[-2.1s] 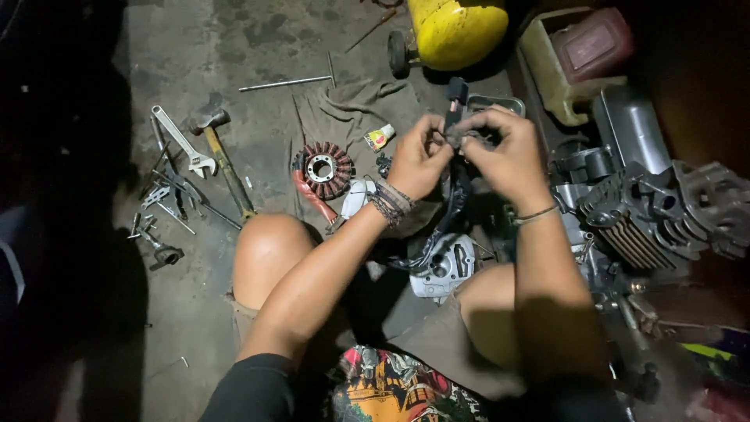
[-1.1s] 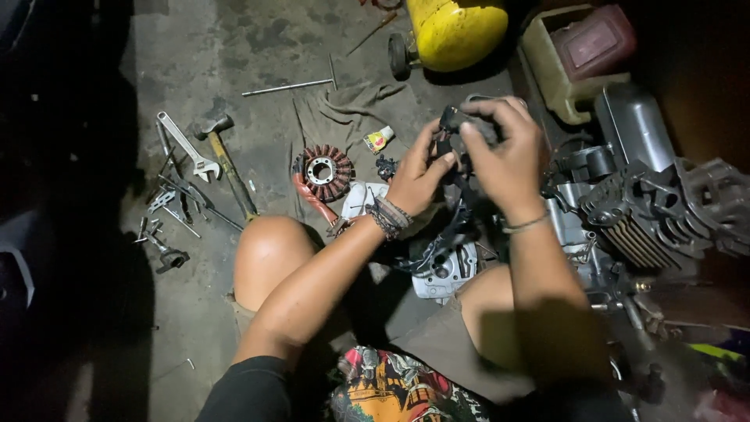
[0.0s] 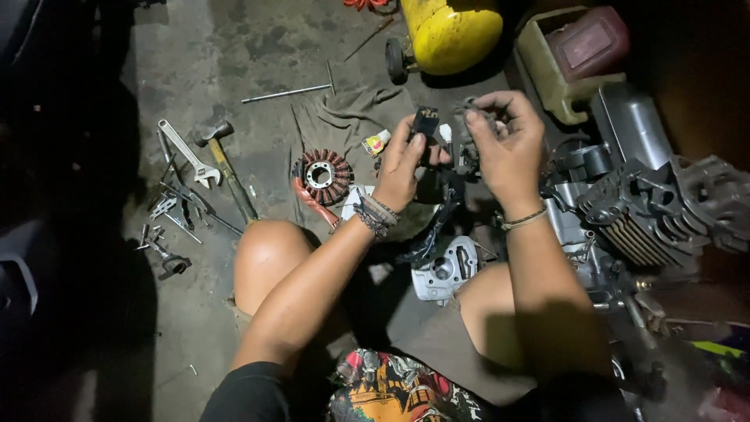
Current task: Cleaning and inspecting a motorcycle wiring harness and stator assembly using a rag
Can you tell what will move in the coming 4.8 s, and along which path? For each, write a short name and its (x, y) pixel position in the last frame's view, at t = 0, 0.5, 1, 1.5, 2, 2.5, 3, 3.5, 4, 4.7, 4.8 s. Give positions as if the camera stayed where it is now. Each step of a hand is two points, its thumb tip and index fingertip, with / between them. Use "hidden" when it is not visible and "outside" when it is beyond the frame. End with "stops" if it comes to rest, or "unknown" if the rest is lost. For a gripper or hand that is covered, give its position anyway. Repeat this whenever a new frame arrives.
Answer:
small dirty grey rag: (469, 138) (472, 139) (469, 161) (469, 147) (475, 146) (479, 140) (483, 130) (469, 148) (475, 146) (484, 138) (496, 134)
left hand: (416, 138)/(428, 115) (403, 147)/(416, 125) (427, 159)/(437, 139) (422, 154)/(441, 132) (431, 152)/(450, 129) (444, 159)/(445, 137) (442, 163)/(430, 141) (436, 159)/(425, 142) (435, 151)/(429, 137) (446, 164)/(450, 147) (442, 166)/(451, 150)
right hand: (472, 112)/(477, 102) (468, 110)/(470, 106) (458, 151)/(443, 142) (462, 144)/(454, 123) (455, 139)/(450, 116) (459, 135)/(456, 118) (493, 126)/(497, 104) (453, 155)/(463, 125) (451, 137)/(463, 129) (468, 116)/(470, 111) (499, 105)/(500, 98)

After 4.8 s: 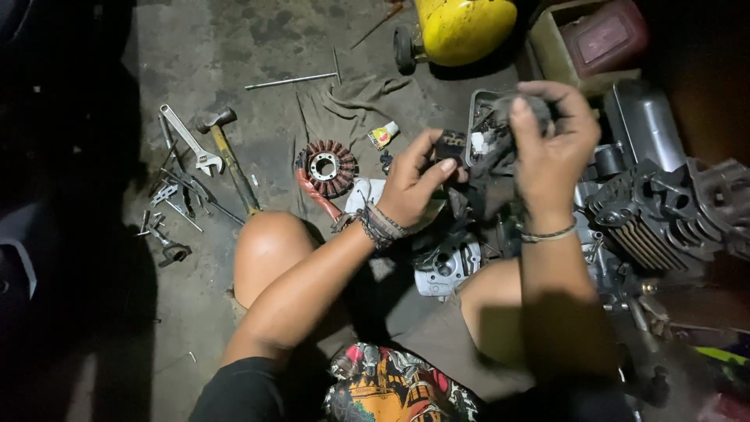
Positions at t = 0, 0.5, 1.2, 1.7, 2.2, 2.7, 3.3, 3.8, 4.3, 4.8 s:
small dirty grey rag: (510, 131) (480, 145) (476, 155) (512, 131) (502, 133) (501, 129) (500, 125) (498, 125) (501, 145) (489, 191)
left hand: (451, 162)/(461, 145) (449, 169)/(458, 151) (443, 174)/(458, 153) (434, 170)/(456, 147) (436, 178)/(458, 158) (443, 177)/(462, 167) (457, 162)/(469, 169) (462, 165)/(466, 177) (448, 165)/(465, 171) (448, 161)/(456, 169)
right hand: (514, 100)/(515, 93) (459, 130)/(464, 124) (447, 148)/(457, 141) (541, 92)/(536, 90) (520, 99)/(518, 98) (517, 102)/(513, 98) (513, 98)/(509, 95) (514, 98)/(511, 96) (494, 127)/(495, 115) (503, 163)/(486, 152)

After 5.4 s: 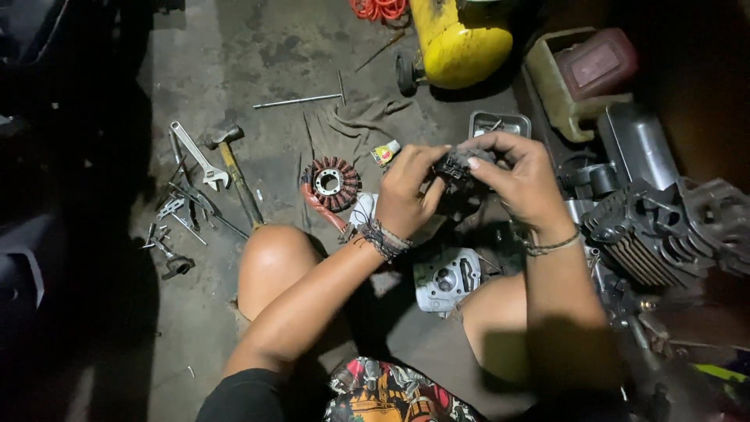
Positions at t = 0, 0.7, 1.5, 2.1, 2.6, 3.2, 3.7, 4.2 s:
black wiring harness with connectors: (458, 193) (439, 193) (429, 198) (435, 237) (438, 225) (436, 210) (433, 207) (441, 218)
small dirty grey rag: (475, 164) (455, 164) (499, 177) (406, 164) (421, 170) (447, 140) (453, 165) (424, 181)
left hand: (442, 172)/(447, 149) (412, 149)/(402, 126) (381, 150)/(393, 127) (394, 173)/(400, 151) (388, 168)/(390, 146) (389, 171)/(398, 148) (387, 166)/(393, 146) (396, 173)/(393, 151)
right hand: (465, 163)/(463, 144) (441, 155)/(437, 140) (541, 110)/(532, 102) (403, 180)/(393, 158) (410, 172)/(407, 157) (462, 147)/(456, 116) (445, 159)/(444, 133) (430, 191)/(423, 169)

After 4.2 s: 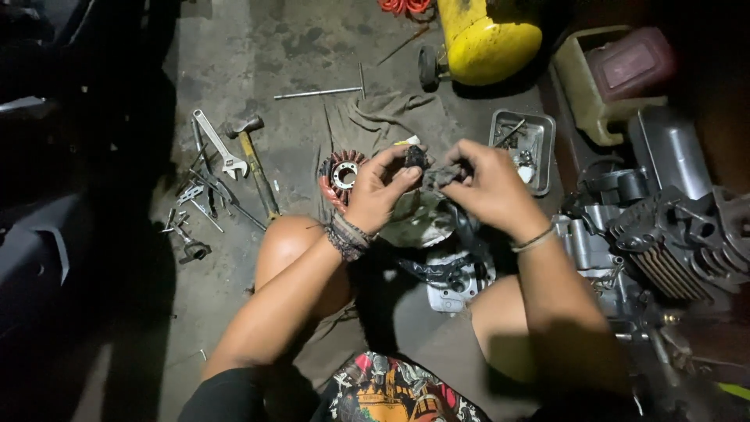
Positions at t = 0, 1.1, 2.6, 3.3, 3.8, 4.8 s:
black wiring harness with connectors: (461, 217) (451, 192) (438, 157) (417, 177) (410, 173) (412, 160)
small dirty grey rag: (445, 178) (443, 170) (474, 146) (427, 165) (416, 168) (434, 155)
left hand: (417, 169)/(415, 146) (388, 142)/(396, 154) (349, 135)/(368, 147) (374, 148)/(385, 157) (373, 144)/(383, 153) (363, 136)/(379, 147)
right hand: (451, 188)/(445, 166) (462, 157)/(452, 146) (481, 155)/(474, 134) (425, 172)/(420, 160) (410, 173)/(401, 163) (429, 155)/(424, 140)

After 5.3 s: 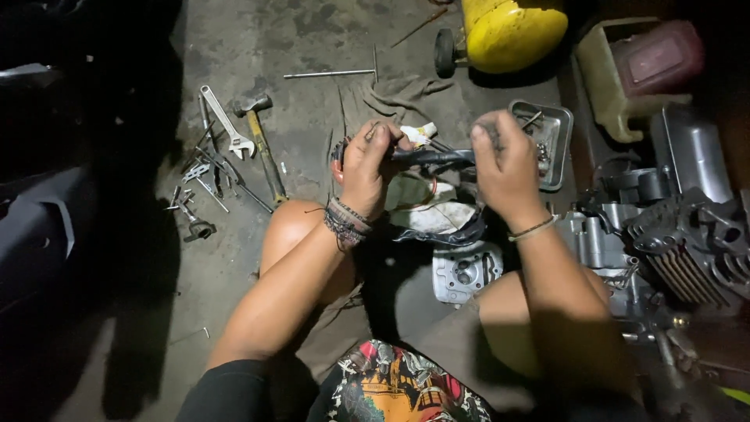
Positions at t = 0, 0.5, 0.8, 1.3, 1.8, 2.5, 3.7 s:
black wiring harness with connectors: (451, 158) (455, 165) (466, 168) (453, 177) (440, 157) (445, 147) (441, 136)
small dirty grey rag: (490, 138) (492, 150) (516, 159) (485, 187) (470, 175) (471, 170) (477, 161)
left hand: (380, 127)/(395, 133) (420, 144)/(422, 141) (421, 138)/(424, 134) (433, 160)/(434, 153) (404, 127)/(407, 131) (425, 147)/(428, 127) (390, 120)/(391, 103)
right hand: (479, 129)/(473, 128) (499, 126)/(488, 125) (535, 131)/(512, 116) (496, 185)/(478, 173) (485, 177)/(466, 167) (458, 159)/(455, 143) (480, 153)/(471, 151)

